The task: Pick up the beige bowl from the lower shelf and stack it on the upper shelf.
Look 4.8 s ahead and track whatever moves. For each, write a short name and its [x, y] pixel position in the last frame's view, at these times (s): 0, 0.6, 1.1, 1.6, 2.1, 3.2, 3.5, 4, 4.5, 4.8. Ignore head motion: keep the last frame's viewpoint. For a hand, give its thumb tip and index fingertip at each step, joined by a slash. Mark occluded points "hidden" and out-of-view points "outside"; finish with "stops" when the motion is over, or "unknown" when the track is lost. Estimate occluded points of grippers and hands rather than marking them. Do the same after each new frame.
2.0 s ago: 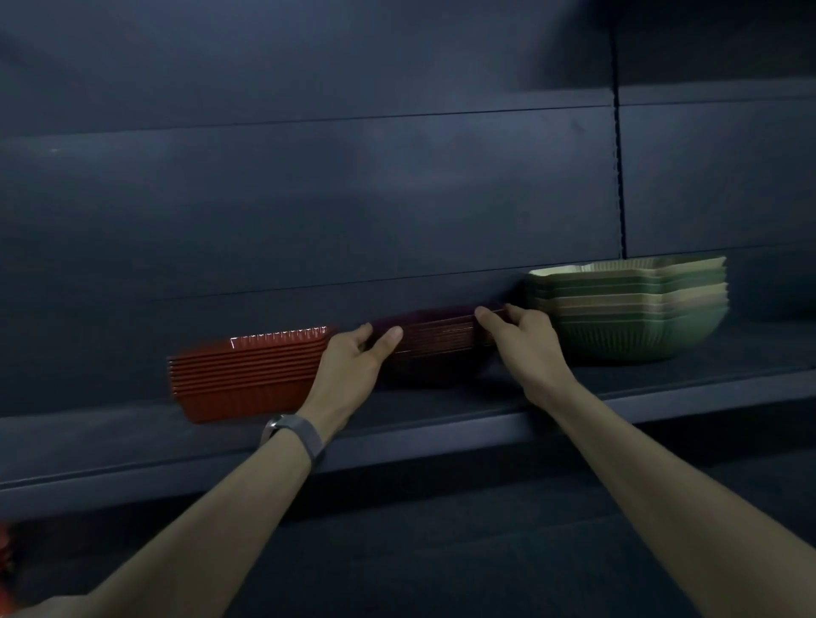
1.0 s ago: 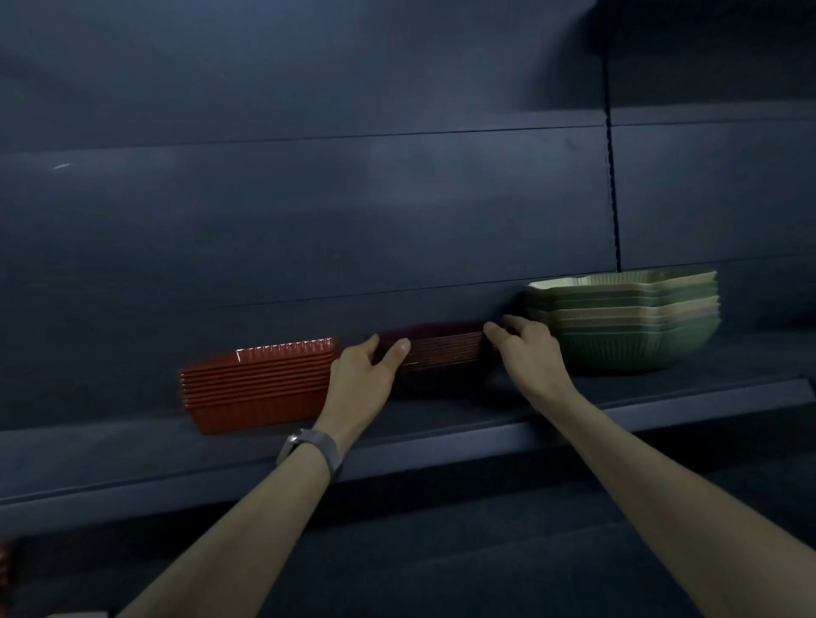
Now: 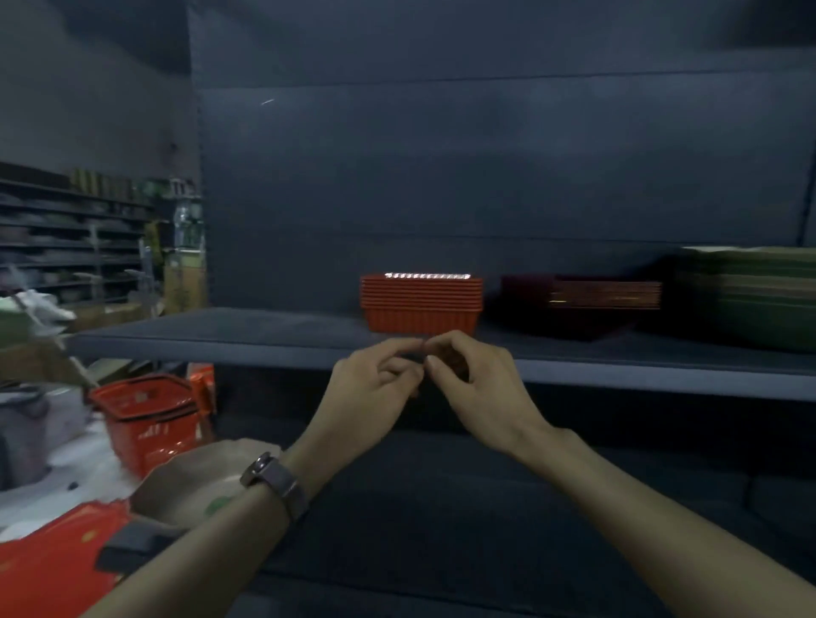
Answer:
beige ribbed bowl: [201, 484] [201, 484] [200, 485] [200, 490] [179, 503] [210, 362] [383, 296] [652, 249] outside outside
left hand: [417, 367]/[429, 342] [192, 505]/[206, 487] [197, 533]/[160, 497] [196, 540]/[163, 536] [147, 564]/[117, 507] [103, 442]/[70, 404] [303, 360]/[275, 282] [630, 285]/[511, 194] [811, 215]/[726, 162] [813, 224]/[709, 169]
right hand: [430, 357]/[422, 354] [273, 484]/[270, 473] [241, 513]/[258, 479] [241, 520]/[253, 506] [235, 528]/[243, 514] [321, 404]/[340, 322] [479, 346]/[496, 266] [778, 286]/outside outside outside

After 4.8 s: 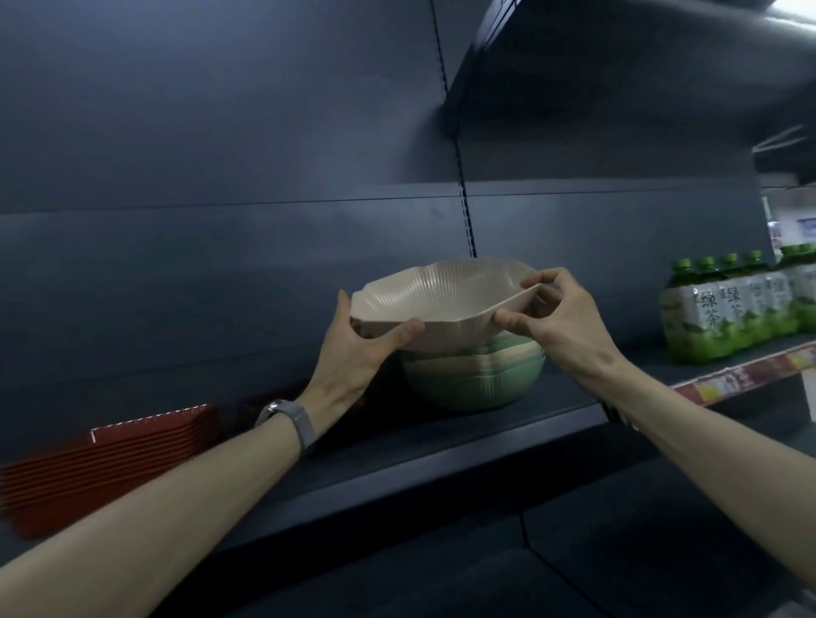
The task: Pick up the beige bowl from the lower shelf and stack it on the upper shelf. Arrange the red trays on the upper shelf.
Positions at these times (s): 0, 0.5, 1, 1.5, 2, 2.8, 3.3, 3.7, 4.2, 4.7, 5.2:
beige ribbed bowl: [446, 303] [457, 308] [471, 321] [470, 325] [466, 326] [443, 327] stops
stack of red rectangular trays: [105, 469] [105, 469] [105, 469] [105, 469] [105, 469] [105, 469] [123, 468] [140, 463] [148, 460] [73, 479] outside
left hand: [417, 327]/[358, 286] [436, 308]/[399, 295] [447, 317]/[413, 311] [449, 331]/[418, 328] [446, 331]/[426, 334] [223, 428]/[231, 406] [52, 487]/outside [46, 486]/[29, 445] [40, 498]/[45, 485] outside outside
right hand: [495, 320]/[523, 290] [491, 301]/[518, 280] [493, 311]/[517, 298] [503, 313]/[531, 306] [503, 317]/[517, 320] [246, 419]/[248, 403] [114, 474]/[175, 399] [135, 463]/[171, 417] [155, 461]/[165, 458] [59, 487]/[75, 479] outside

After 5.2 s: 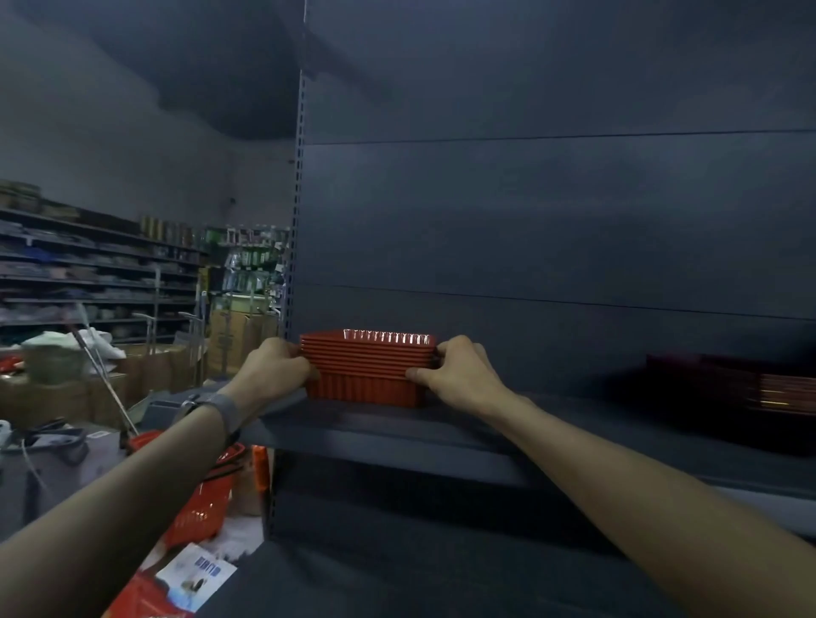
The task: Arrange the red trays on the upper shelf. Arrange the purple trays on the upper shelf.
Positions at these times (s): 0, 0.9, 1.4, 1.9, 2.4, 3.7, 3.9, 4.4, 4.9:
stack of dark purple trays: [742, 398] [742, 398] [742, 398] [742, 398] [760, 401] [575, 385] [525, 380] [465, 372] [466, 372]
stack of red rectangular trays: [369, 367] [337, 362] [319, 360] stops
left hand: [313, 378]/[316, 377] [288, 366]/[293, 371] [434, 364]/[441, 339] [718, 393]/[695, 347] [801, 411]/[757, 367] [580, 385]/[570, 369] [514, 381]/[507, 364] [441, 371]/[423, 359] [442, 371]/[413, 354]
right hand: [410, 370]/[420, 369] [364, 359]/[379, 363] [496, 360]/[491, 352] [809, 367]/[798, 339] outside [680, 385]/[701, 362] [612, 380]/[635, 354] [518, 370]/[548, 349] [516, 372]/[547, 351]

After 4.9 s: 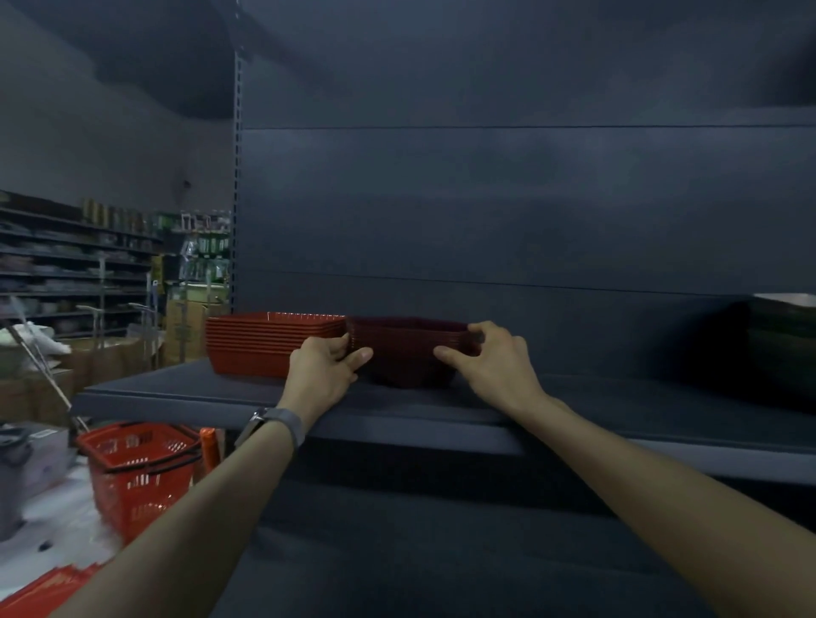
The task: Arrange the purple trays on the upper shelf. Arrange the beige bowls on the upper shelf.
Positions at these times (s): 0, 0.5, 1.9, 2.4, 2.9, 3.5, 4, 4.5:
stack of dark purple trays: [412, 352] [380, 345] stops
beige ribbed bowl: [787, 301] [787, 301] outside outside outside [690, 302] [594, 297] [592, 298]
stack of green and beige bowls: [784, 353] [784, 353] outside outside outside [682, 352] [591, 346] [589, 347]
left hand: [370, 349]/[346, 334] [367, 343]/[359, 325] outside/[802, 297] outside outside/[789, 319] [693, 374]/[601, 304] [600, 363]/[524, 313] [597, 345]/[500, 281]
right hand: [433, 346]/[468, 328] [512, 352]/[522, 334] outside outside outside [743, 339]/[777, 313] [634, 335]/[669, 306] [642, 323]/[653, 300]

